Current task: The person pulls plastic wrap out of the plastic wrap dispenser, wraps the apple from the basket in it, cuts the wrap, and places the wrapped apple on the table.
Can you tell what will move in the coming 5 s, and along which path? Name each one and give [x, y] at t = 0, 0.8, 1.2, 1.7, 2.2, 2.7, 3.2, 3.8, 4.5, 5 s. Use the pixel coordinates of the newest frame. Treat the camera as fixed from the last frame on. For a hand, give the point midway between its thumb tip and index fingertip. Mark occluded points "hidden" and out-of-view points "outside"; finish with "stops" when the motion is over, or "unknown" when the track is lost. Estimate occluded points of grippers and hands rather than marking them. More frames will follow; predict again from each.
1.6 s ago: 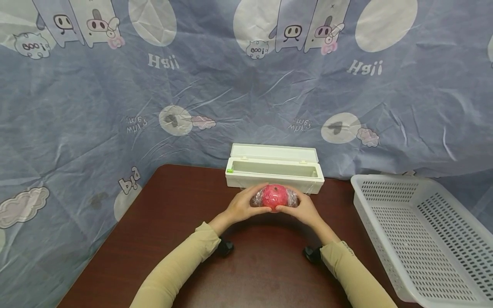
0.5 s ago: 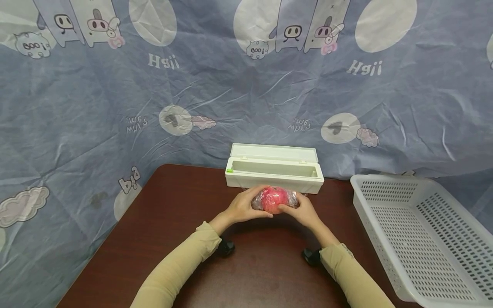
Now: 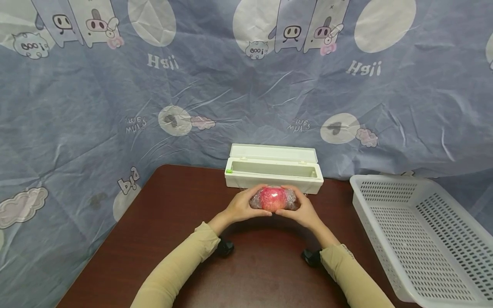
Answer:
red apple: [273, 199] [274, 202] [273, 203] [272, 203] [272, 204] [272, 206] [273, 210] [273, 215] stops
clear plastic wrap sheet: [288, 197] [286, 197] [279, 191] [277, 191] [276, 190] [276, 190] [276, 192] [275, 196] [263, 193] [263, 193]
left hand: [275, 200] [274, 201] [274, 203] [272, 202] [273, 203] [273, 206] [273, 209] [273, 211] [260, 195] [241, 168]
right hand: [285, 200] [285, 202] [283, 204] [281, 204] [281, 205] [280, 206] [278, 210] [278, 214] [281, 203] [267, 179]

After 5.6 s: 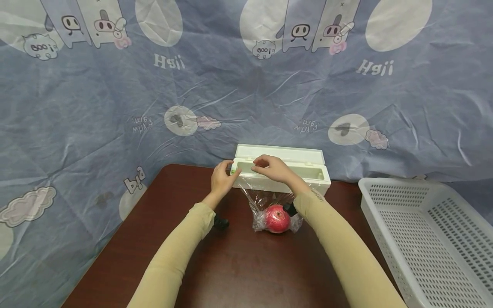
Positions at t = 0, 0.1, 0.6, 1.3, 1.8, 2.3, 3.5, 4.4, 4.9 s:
green slide cutter: [233, 172] [233, 172] [233, 172] [236, 174] [235, 172] [235, 173] [241, 173] [243, 173] [245, 173]
right hand: [258, 165] [256, 164] [247, 164] [244, 170] [243, 171] [243, 172] [248, 172] [251, 172] [252, 172]

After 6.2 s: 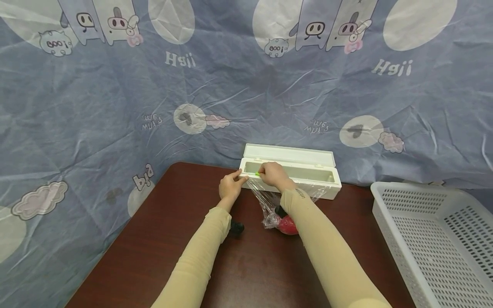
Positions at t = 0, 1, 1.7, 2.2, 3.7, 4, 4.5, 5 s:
green slide cutter: [258, 174] [262, 175] [271, 176] [283, 177] [290, 178] [291, 178] [299, 178] [307, 179]
right hand: [265, 173] [271, 174] [279, 175] [292, 176] [300, 178] [300, 178] [307, 178] [315, 180]

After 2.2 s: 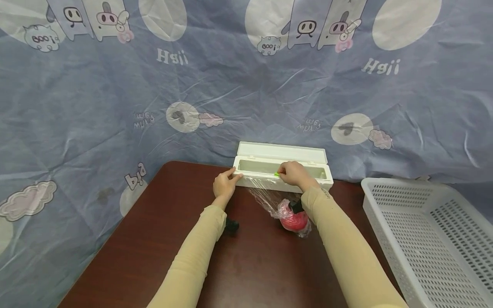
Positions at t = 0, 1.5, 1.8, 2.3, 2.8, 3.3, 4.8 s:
green slide cutter: [277, 175] [283, 175] [284, 175] [292, 176] [300, 177] [305, 177] [322, 179]
right hand: [285, 174] [293, 175] [293, 175] [299, 176] [308, 177] [313, 178] [331, 180]

